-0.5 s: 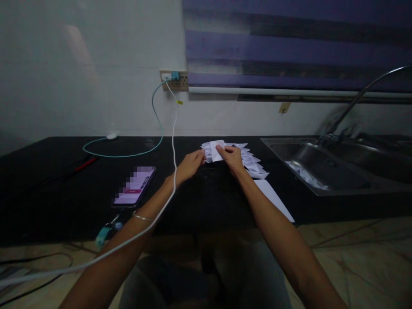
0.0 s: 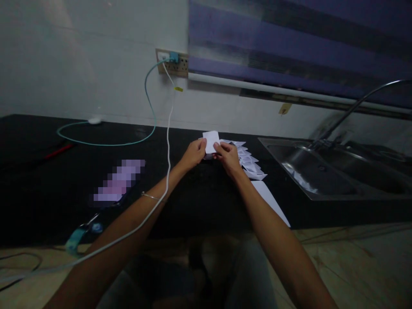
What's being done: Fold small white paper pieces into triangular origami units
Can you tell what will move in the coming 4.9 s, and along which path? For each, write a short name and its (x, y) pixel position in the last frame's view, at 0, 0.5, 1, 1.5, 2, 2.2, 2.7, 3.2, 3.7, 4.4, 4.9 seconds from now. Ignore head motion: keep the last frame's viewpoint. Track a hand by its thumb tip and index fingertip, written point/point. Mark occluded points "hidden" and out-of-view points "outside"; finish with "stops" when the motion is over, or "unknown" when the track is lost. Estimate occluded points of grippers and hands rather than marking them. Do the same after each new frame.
folded white origami paper: (211, 142) (203, 150) (206, 153) (205, 143) (206, 155) (207, 157) (211, 157) (209, 157) (205, 155) stops
left hand: (207, 140)/(205, 150) (203, 141)/(203, 151) (208, 145)/(203, 159) (204, 145)/(203, 154) (205, 146)/(203, 150) (208, 151)/(206, 156) (208, 150)/(207, 156) (204, 149)/(204, 155) (202, 148)/(200, 154) stops
right hand: (215, 144)/(212, 149) (203, 156)/(211, 134) (209, 152)/(211, 145) (206, 153)/(210, 140) (209, 150)/(209, 150) (210, 150)/(210, 150) (211, 149)/(211, 149) (211, 150)/(208, 149) (206, 157)/(201, 156) (207, 160)/(200, 159) (206, 159)/(197, 158)

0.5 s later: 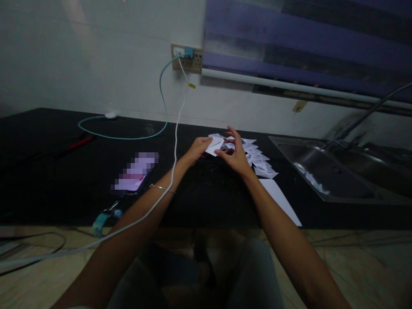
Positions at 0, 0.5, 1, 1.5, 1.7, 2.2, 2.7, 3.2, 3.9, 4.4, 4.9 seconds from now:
folded white origami paper: (215, 145) (218, 148) (218, 138) (218, 150) (219, 153) (223, 152) (220, 152) (217, 150) stops
left hand: (215, 137)/(214, 147) (220, 140)/(215, 155) (216, 140)/(215, 149) (218, 141)/(215, 146) (220, 146)/(218, 151) (221, 145)/(218, 152) (216, 145)/(216, 150) (215, 143)/(212, 149) (213, 145)/(212, 150) (213, 144)/(211, 149) (215, 141)/(212, 149)
right hand: (215, 151)/(224, 130) (221, 147)/(223, 140) (218, 148)/(222, 136) (222, 145)/(220, 146) (223, 145)/(222, 146) (223, 145)/(223, 145) (223, 146)/(220, 145) (218, 152)/(213, 151) (218, 156)/(212, 154) (218, 155)/(209, 153) (218, 155)/(209, 152)

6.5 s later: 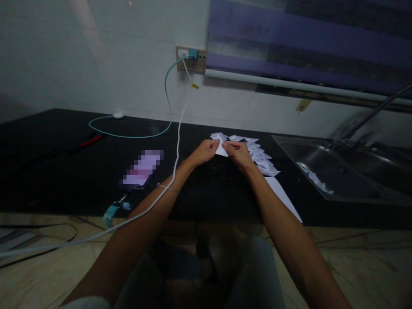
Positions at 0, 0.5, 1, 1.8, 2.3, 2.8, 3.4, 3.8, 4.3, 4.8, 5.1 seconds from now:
folded white origami paper: (221, 149) (219, 150) (219, 154) (224, 152) (223, 152) (224, 155) (218, 139) (216, 142) stops
left hand: (222, 140)/(216, 152) (219, 138)/(214, 148) (223, 141)/(217, 153) (223, 143)/(221, 155) (222, 145)/(217, 155) (224, 145)/(221, 154) (219, 143)/(216, 154) (219, 150)/(217, 158) (218, 149)/(216, 154) (221, 145)/(217, 154) (219, 145)/(217, 155)
right hand: (222, 145)/(220, 145) (221, 145)/(219, 146) (219, 149)/(219, 151) (220, 146)/(217, 146) (226, 143)/(226, 145) (226, 142)/(225, 142) (221, 147)/(220, 138) (220, 149)/(218, 137) (217, 150)/(214, 142) (220, 148)/(218, 136) (220, 150)/(216, 138)

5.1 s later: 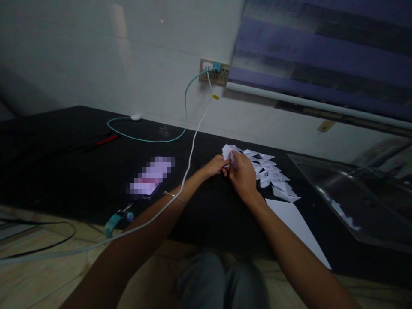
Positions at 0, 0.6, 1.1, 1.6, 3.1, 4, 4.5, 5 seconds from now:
left hand: (234, 160)/(230, 170) (233, 159)/(231, 167) (234, 163)/(232, 171) (235, 156)/(235, 166) (228, 160)/(227, 151) (228, 155)/(230, 151) stops
right hand: (234, 165)/(231, 152) (234, 165)/(236, 150) (237, 163)/(239, 155) (239, 158)/(242, 156) (239, 161)/(241, 156) (243, 158)/(246, 157) (241, 159)/(243, 152) (246, 154)/(247, 149)

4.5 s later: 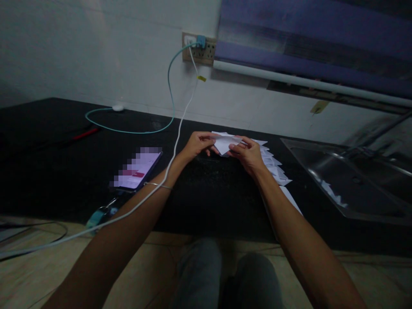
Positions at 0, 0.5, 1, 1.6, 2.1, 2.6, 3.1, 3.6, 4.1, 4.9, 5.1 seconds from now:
folded white origami paper: (225, 144) (225, 141) (224, 142) (221, 143) (220, 150) (219, 152) (222, 148) (225, 145) (227, 145) (224, 139) (223, 140)
left hand: (219, 142)/(222, 136) (217, 140)/(221, 135) (217, 144)/(221, 142) (213, 138)/(215, 134) (227, 153)/(225, 161) (226, 150)/(225, 158) (226, 154)/(227, 155) (225, 151)/(226, 158) (227, 149)/(222, 161) (221, 138)/(220, 140) (220, 138)/(219, 141)
right hand: (231, 145)/(233, 138) (236, 139)/(238, 135) (235, 141)/(236, 141) (235, 145)/(234, 144) (229, 147)/(230, 139) (226, 144)/(226, 145) (231, 141)/(231, 145) (227, 144)/(228, 146) (225, 146)/(228, 145) (230, 138)/(230, 134) (231, 138)/(229, 137)

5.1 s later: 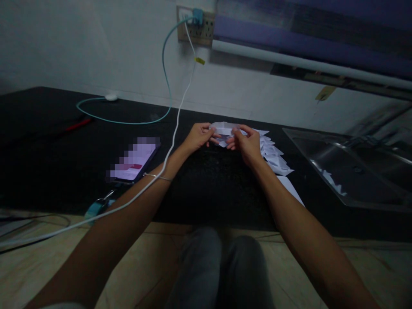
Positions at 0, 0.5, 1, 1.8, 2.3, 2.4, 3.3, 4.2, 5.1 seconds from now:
folded white origami paper: (223, 130) (225, 129) (225, 130) (226, 128) (224, 130) (225, 130) (225, 131) (225, 132) (219, 138)
left hand: (220, 127)/(219, 131) (220, 129)/(221, 128) (222, 127)/(221, 132) (222, 123)/(222, 131) (223, 127)/(223, 132) (225, 134)/(224, 137) (223, 134)/(223, 124) (227, 139)/(230, 139) (221, 127)/(228, 142)
right hand: (231, 127)/(230, 126) (234, 123)/(230, 125) (235, 123)/(229, 130) (236, 125)/(237, 129) (226, 133)/(226, 133) (229, 131)/(227, 135) (229, 131)/(234, 128) (233, 128)/(236, 131) (225, 134)/(228, 128)

